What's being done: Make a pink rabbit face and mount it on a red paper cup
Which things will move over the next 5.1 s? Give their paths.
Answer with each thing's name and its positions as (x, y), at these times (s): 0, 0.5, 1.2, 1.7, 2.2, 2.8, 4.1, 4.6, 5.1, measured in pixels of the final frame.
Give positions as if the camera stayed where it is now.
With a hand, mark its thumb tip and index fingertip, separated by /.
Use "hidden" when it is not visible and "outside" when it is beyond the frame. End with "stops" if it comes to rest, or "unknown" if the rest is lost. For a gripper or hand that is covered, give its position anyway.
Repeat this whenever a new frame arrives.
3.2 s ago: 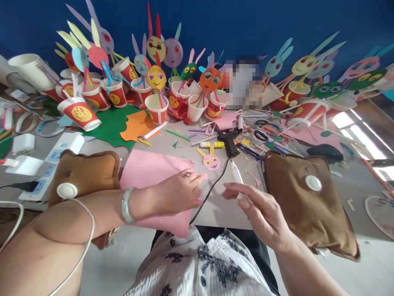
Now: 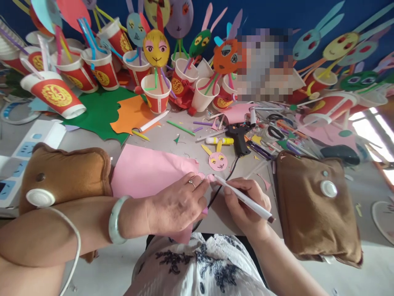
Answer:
white marker pen: (243, 197) (238, 196) (236, 193) (247, 195) (239, 199) (238, 198) (238, 196) (240, 197) (243, 199)
right hand: (227, 187)/(228, 185) (222, 186)/(224, 178) (220, 184)/(221, 177) (229, 186)/(229, 183) (224, 188)/(224, 188) (223, 187)/(223, 188) (222, 185)/(223, 189) (224, 187)/(226, 190) (226, 188)/(229, 190)

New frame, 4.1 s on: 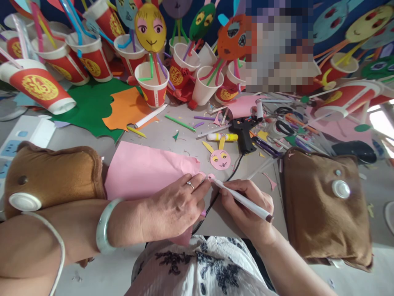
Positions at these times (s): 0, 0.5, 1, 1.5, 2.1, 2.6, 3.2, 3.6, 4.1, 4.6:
white marker pen: (241, 198) (244, 200) (247, 202) (246, 201) (245, 200) (245, 200) (246, 201) stops
left hand: (205, 211)/(203, 194) (206, 210)/(201, 195) (204, 209)/(197, 199) (203, 209)/(199, 198) (202, 207)/(199, 198) (201, 207)/(194, 203) (201, 207)/(198, 200) (202, 207)/(196, 200) (201, 207)/(193, 202) (202, 207)/(196, 201)

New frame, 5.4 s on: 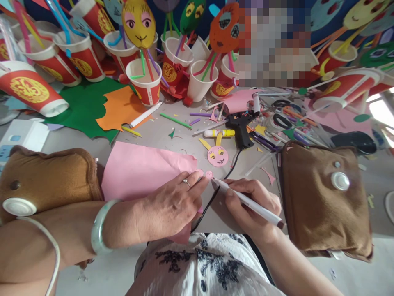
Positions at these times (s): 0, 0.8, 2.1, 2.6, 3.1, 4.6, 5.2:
white marker pen: (247, 201) (242, 194) (240, 194) (240, 194) (240, 194) (241, 197) (246, 198)
pink marker cap: (201, 210) (201, 209) (199, 191) stops
left hand: (200, 205)/(195, 198) (201, 204)/(197, 196) (203, 193)/(195, 193) (204, 192)/(202, 190) (203, 192)/(201, 190) (199, 193)/(196, 190) (201, 193)/(203, 188)
right hand: (228, 188)/(230, 191) (224, 183)/(225, 186) (222, 183)/(224, 187) (221, 184)/(223, 187) (221, 184)/(224, 188) (222, 186)/(224, 187) (226, 186)/(228, 187)

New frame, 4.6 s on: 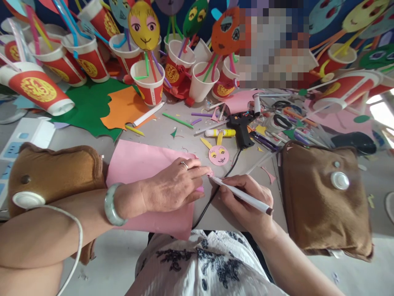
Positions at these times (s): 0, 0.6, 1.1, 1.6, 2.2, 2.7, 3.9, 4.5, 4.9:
left hand: (201, 190)/(198, 188) (202, 190)/(204, 186) (202, 191)/(198, 189) (202, 191)/(200, 188) (203, 190)/(202, 187) (203, 190)/(200, 187) (201, 189)/(204, 185) stops

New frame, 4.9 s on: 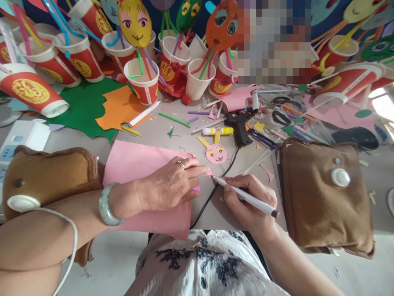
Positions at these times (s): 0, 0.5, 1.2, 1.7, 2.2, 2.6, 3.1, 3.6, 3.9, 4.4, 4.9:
white marker pen: (245, 196) (258, 194) (272, 170) (266, 164) (226, 149) (218, 147) (212, 163) (217, 158) (232, 153) (310, 128) (301, 166)
small pink paper cutout: (209, 172) (209, 173) (232, 162) (231, 160) hidden hidden hidden hidden hidden hidden hidden
pink marker cap: (196, 189) (195, 189) (195, 184) (195, 181) (195, 184) (195, 191) (195, 190) (195, 191) stops
left hand: (199, 188)/(203, 184) (197, 190)/(192, 190) (200, 191)/(195, 186) (200, 189)/(193, 187) (198, 193)/(193, 189) (198, 197)/(189, 191) (197, 195)/(192, 187) (197, 197)/(189, 189) (197, 197)/(188, 191) (196, 201)/(185, 195) (196, 200)/(187, 195)
right hand: (227, 184)/(229, 187) (236, 182)/(239, 180) (239, 167)/(252, 159) (236, 161)/(249, 158) (207, 155)/(208, 151) (203, 155)/(201, 153) (205, 165)/(200, 166) (206, 164)/(199, 163) (215, 157)/(210, 157) (333, 137)/(340, 147) (253, 161)/(261, 162)

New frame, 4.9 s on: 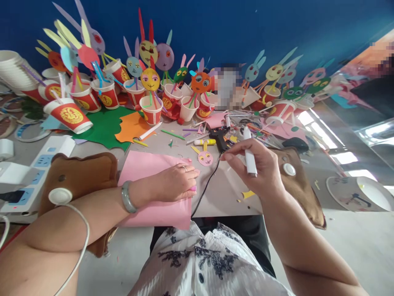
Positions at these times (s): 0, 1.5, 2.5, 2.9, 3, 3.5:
white marker pen: (249, 152) (216, 179) stops
pink marker cap: (193, 188) (191, 186) (190, 160) stops
left hand: (195, 192)/(188, 190) (197, 189)/(185, 185) (186, 174)/(192, 173) (187, 176)/(194, 172) stops
right hand: (227, 153)/(231, 153) (204, 183)/(203, 181) stops

